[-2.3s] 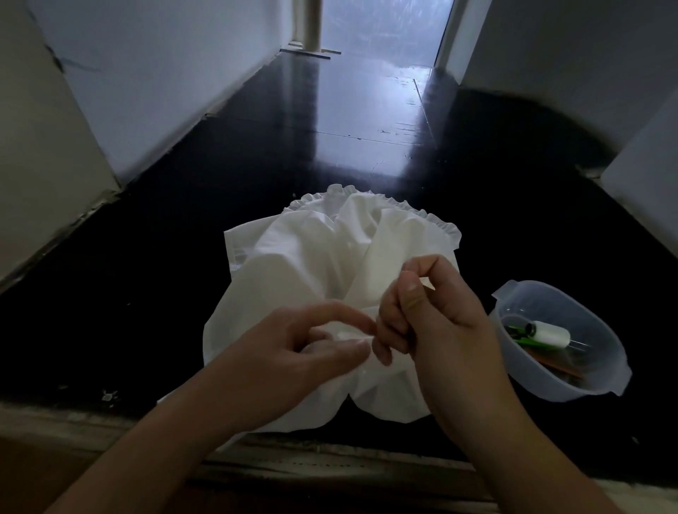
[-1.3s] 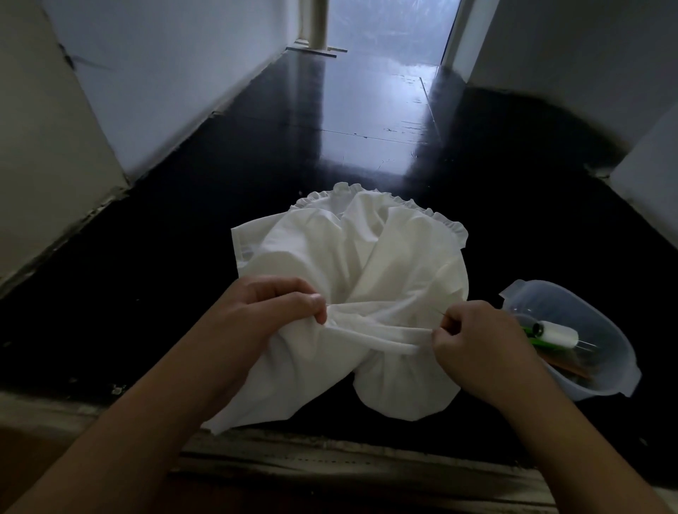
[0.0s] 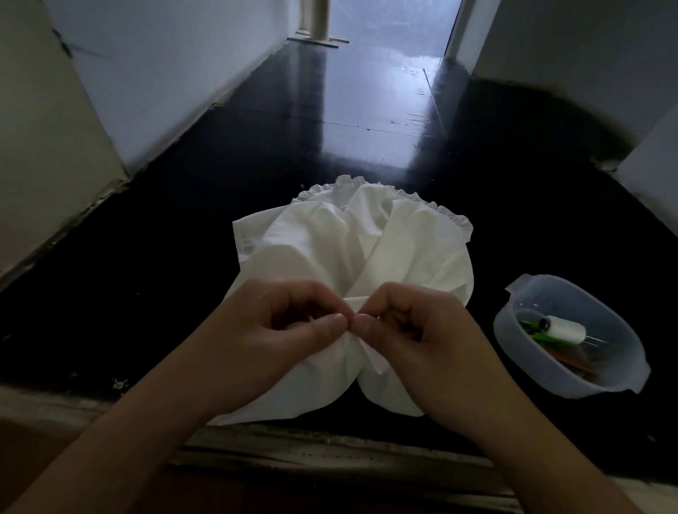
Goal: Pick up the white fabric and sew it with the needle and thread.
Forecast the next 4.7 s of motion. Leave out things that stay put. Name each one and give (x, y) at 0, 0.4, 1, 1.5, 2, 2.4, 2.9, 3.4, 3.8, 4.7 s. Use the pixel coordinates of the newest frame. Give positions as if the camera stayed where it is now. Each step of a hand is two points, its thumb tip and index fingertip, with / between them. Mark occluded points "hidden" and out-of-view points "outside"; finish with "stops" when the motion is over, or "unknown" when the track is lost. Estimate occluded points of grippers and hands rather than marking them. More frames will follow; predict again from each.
sewing needle with white thread: hidden hidden hidden hidden (367, 311) (354, 313) (356, 317) (360, 321) (363, 324) (360, 327)
left hand: (347, 318)/(359, 320) (334, 325)/(347, 304) (342, 323)/(343, 328) (343, 320)/(349, 323) (337, 312)/(346, 315) (336, 311)/(347, 321) (341, 312)/(350, 324) (344, 314)/(350, 325) (348, 319)/(349, 330) (347, 320)/(348, 334)
right hand: (351, 320)/(360, 337) (371, 315)/(366, 309) (362, 321)/(362, 339) (367, 315)/(362, 328) (377, 310)/(376, 325) (368, 313)/(367, 326) (368, 314)/(360, 307) (368, 320)/(369, 338) stops

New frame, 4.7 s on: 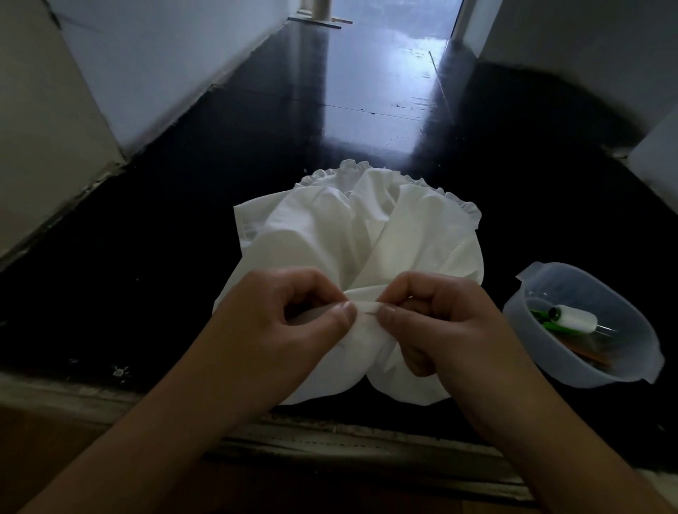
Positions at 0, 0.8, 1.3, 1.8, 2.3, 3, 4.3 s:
sewing needle with white thread: (371, 314) (373, 310) (369, 308) (366, 307) (353, 306) hidden (471, 285)
left hand: (358, 306)/(358, 321) (362, 305)/(360, 323) (365, 318)/(371, 330) (354, 305)/(358, 313) (358, 310)/(368, 321) (371, 311)/(361, 329) (363, 306)/(365, 322)
right hand: (378, 311)/(378, 328) (379, 321)/(379, 329) (365, 324)/(343, 301) (381, 317)/(389, 329) (375, 321)/(378, 325) (367, 311)/(369, 307) (444, 299)/(439, 280)

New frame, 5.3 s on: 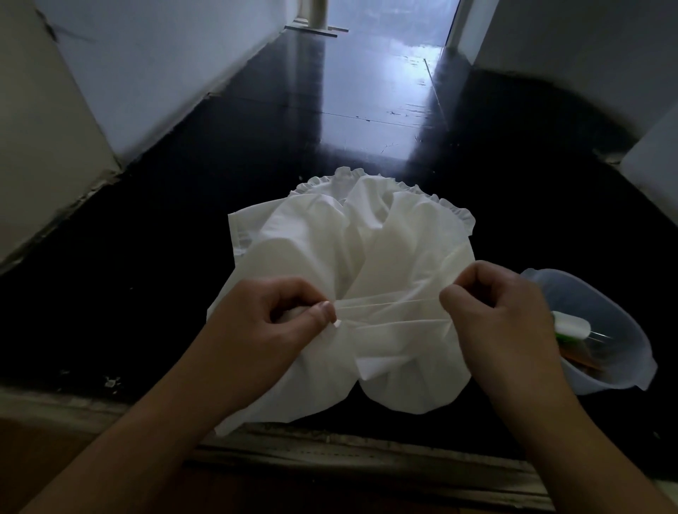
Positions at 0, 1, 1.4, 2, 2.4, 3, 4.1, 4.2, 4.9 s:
sewing needle with white thread: hidden hidden hidden hidden hidden hidden (364, 306) (359, 304) (350, 317)
left hand: (332, 307)/(337, 324) (342, 334)/(356, 292) (339, 319)/(340, 325) (339, 319)/(346, 328) (337, 309)/(344, 324) (336, 309)/(346, 319) stops
right hand: (446, 293)/(450, 315) (342, 328)/(348, 324) (365, 318)/(365, 331) (346, 325)/(359, 340) (391, 301)/(383, 289) (346, 324)/(360, 332) (369, 312)/(372, 310) (366, 313)/(379, 330) (359, 325)/(372, 342)

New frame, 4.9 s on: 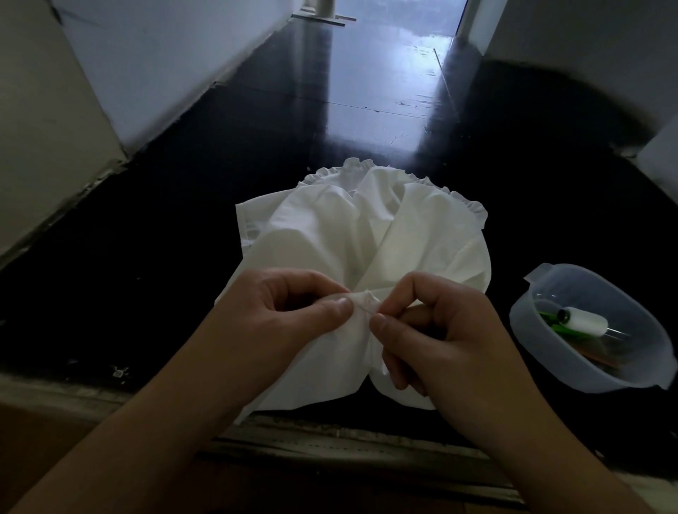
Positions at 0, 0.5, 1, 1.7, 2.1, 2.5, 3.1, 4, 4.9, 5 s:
left hand: (349, 301)/(361, 310) (356, 308)/(365, 316) (358, 311)/(358, 326) (362, 319)/(365, 331) (358, 319)/(361, 328) (360, 324)/(362, 335) (359, 321)/(360, 332) (359, 320)/(366, 344) (367, 319)/(369, 331) (369, 324)/(368, 340)
right hand: (375, 317)/(389, 335) (378, 323)/(363, 275) (377, 325)/(389, 342) (368, 322)/(371, 335) (377, 336)/(386, 346) (382, 349)/(383, 353) (384, 351)/(379, 353) (368, 330)/(368, 305) (359, 322)/(353, 307) (363, 327)/(363, 324)

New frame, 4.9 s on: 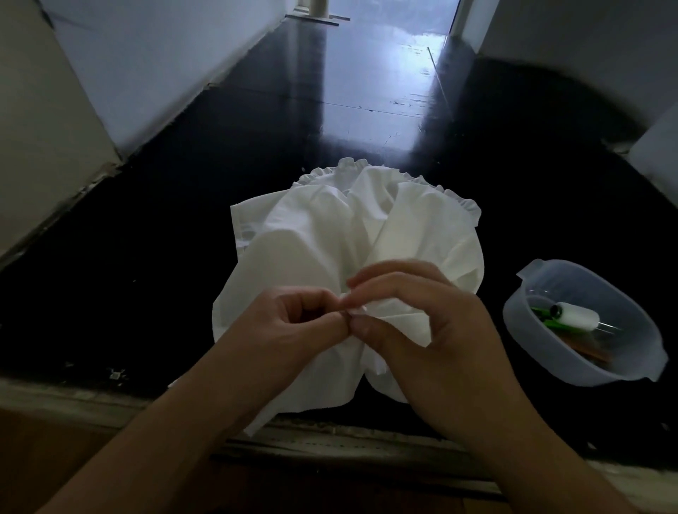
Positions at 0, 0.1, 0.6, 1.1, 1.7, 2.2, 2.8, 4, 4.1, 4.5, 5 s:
sewing needle with white thread: (347, 312) (366, 299) (459, 235) (446, 274) (435, 306) (465, 303) hidden hidden hidden hidden hidden
left hand: (359, 317)/(362, 329) (362, 322)/(361, 338) (351, 315)/(360, 318) (371, 325)/(370, 344) (339, 297)/(335, 323) (315, 277)/(320, 304) (323, 293)/(354, 293) (336, 326)/(355, 263) (339, 329)/(356, 257) (350, 316)/(344, 329) (336, 308)/(343, 319)
right hand: (352, 321)/(345, 306) (356, 326)/(355, 323) (443, 255)/(437, 262) (383, 323)/(380, 305) (429, 316)/(442, 335) (464, 323)/(469, 340) (352, 317)/(358, 312) (376, 298)/(364, 292) (357, 306)/(338, 298) (371, 302)/(371, 317) (347, 328)/(364, 341)

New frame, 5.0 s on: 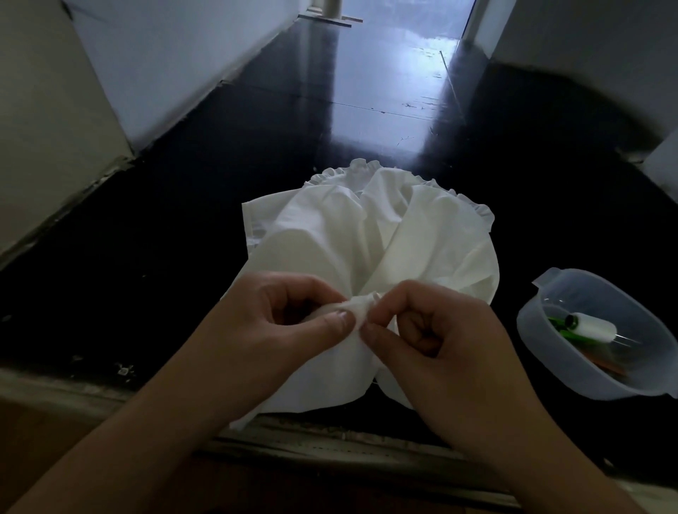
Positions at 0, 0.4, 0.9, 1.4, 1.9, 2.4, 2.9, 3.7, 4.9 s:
sewing needle with white thread: hidden (425, 265) (378, 312) (378, 310) (377, 313) hidden hidden hidden hidden
left hand: (356, 311)/(361, 323) (351, 304)/(361, 315) (348, 301)/(362, 314) (351, 304)/(365, 321) (350, 307)/(363, 324) (359, 311)/(362, 330) (360, 322)/(361, 334) (358, 321)/(358, 337) (367, 323)/(365, 340)
right hand: (364, 332)/(382, 346) (404, 299)/(389, 303) (386, 322)/(393, 326) (381, 328)/(391, 341) (380, 331)/(389, 336) (385, 336)/(384, 343) (377, 328)/(381, 342) (380, 340)/(388, 349) (368, 342)/(362, 323)

